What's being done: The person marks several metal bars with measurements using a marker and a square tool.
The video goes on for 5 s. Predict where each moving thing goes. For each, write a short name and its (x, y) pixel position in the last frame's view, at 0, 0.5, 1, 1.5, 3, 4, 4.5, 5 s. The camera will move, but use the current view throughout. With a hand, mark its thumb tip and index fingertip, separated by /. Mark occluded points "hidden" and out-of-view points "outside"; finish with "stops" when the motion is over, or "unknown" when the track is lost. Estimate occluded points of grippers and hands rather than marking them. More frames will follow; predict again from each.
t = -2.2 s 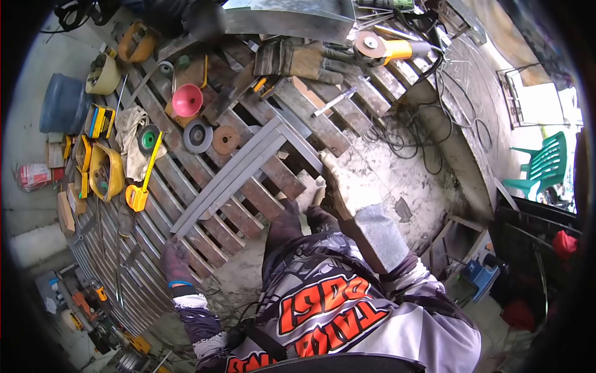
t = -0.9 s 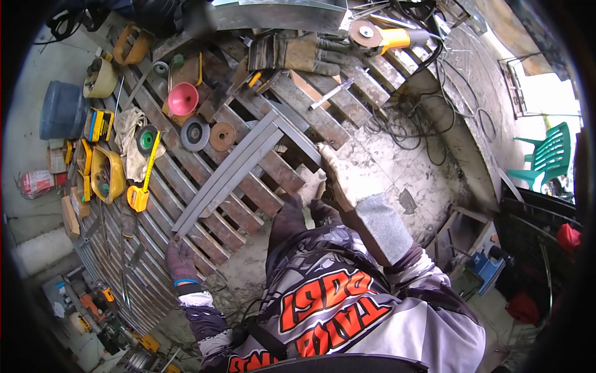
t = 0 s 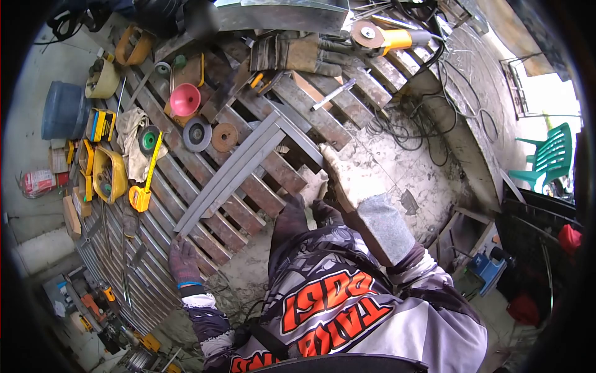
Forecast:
bunch of long gray metal bars: (232, 173) (228, 175) (220, 175) (218, 175) (231, 176) stops
left hand: (171, 242)/(175, 235) (170, 242)/(175, 235) (165, 243)/(169, 238) (165, 242)/(169, 237) (173, 240)/(177, 235) (208, 226)/(211, 219) stops
right hand: (340, 177)/(331, 146) (338, 178)/(331, 149) (339, 181)/(332, 150) (330, 184)/(332, 150) (334, 180)/(326, 145) (338, 176)/(324, 145) (339, 177)/(324, 148) (340, 181)/(326, 147)

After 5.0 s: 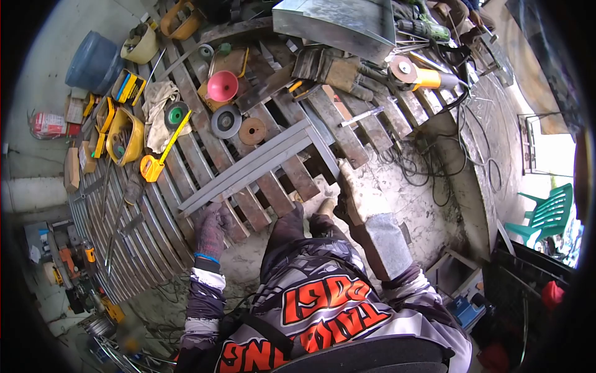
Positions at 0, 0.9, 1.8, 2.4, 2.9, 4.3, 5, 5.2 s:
left hand: (213, 208)/(218, 203) (226, 226)/(225, 225) (281, 162)/(280, 130) (284, 160)/(281, 130) stops

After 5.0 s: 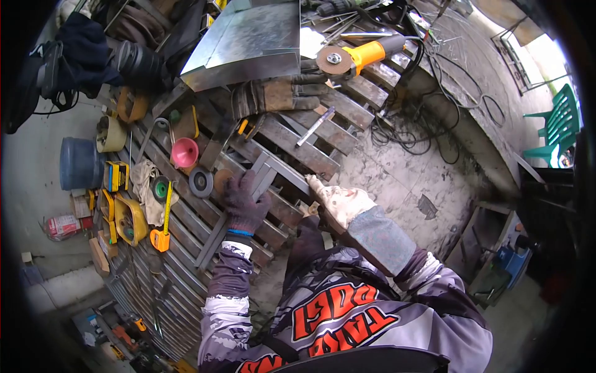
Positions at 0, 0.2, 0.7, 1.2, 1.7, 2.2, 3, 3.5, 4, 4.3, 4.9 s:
left hand: (259, 194)/(248, 171) (260, 195)/(247, 171) (253, 211)/(238, 191) (252, 210)/(237, 189) (253, 209)/(237, 189) (253, 209)/(238, 189) (251, 207)/(238, 188) (252, 208)/(239, 189) (250, 208)/(239, 189) stops
right hand: (328, 202)/(316, 178) (328, 205)/(319, 180) (339, 205)/(323, 181) (335, 208)/(322, 181) (336, 208)/(322, 184) (336, 207)/(320, 186) (332, 217)/(314, 187) (332, 221)/(315, 190) (329, 213)/(316, 188) (331, 213)/(317, 191) (333, 213)/(320, 186)

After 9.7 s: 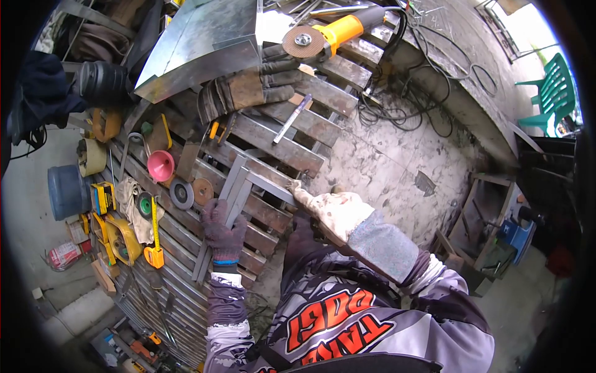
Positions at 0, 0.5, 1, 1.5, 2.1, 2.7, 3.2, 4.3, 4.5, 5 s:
bunch of long gray metal bars: (221, 216) (220, 217) (220, 217) (221, 217) (224, 219) (224, 220) (224, 219) (227, 203) stops
left hand: (236, 217)/(224, 202) (235, 218)/(223, 203) (236, 218)/(223, 202) (236, 217)/(224, 201) (237, 215)/(224, 201) (237, 214)/(225, 202) (239, 213)/(224, 200) (241, 192)/(227, 178) stops

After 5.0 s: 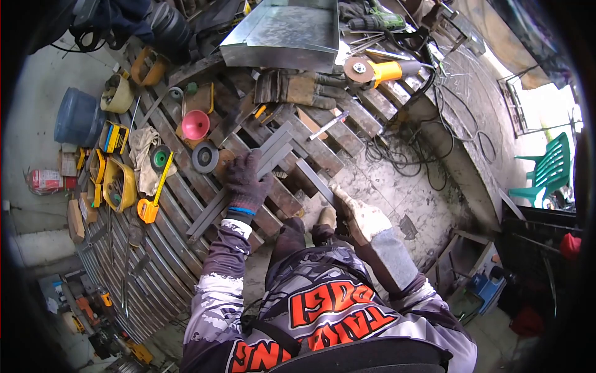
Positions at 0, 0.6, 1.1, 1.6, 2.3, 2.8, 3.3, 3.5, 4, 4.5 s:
short gray metal bar: hidden (304, 151) (287, 148) (319, 174) (312, 173) (306, 165) stops
left hand: (264, 172)/(256, 152) (266, 188)/(251, 168) (287, 237)/(290, 229) (316, 249)/(316, 235) (292, 235)/(293, 222) (262, 194)/(263, 184) (259, 171)/(259, 156) (265, 170)/(262, 152) (275, 161)/(273, 142) (275, 160)/(274, 142)

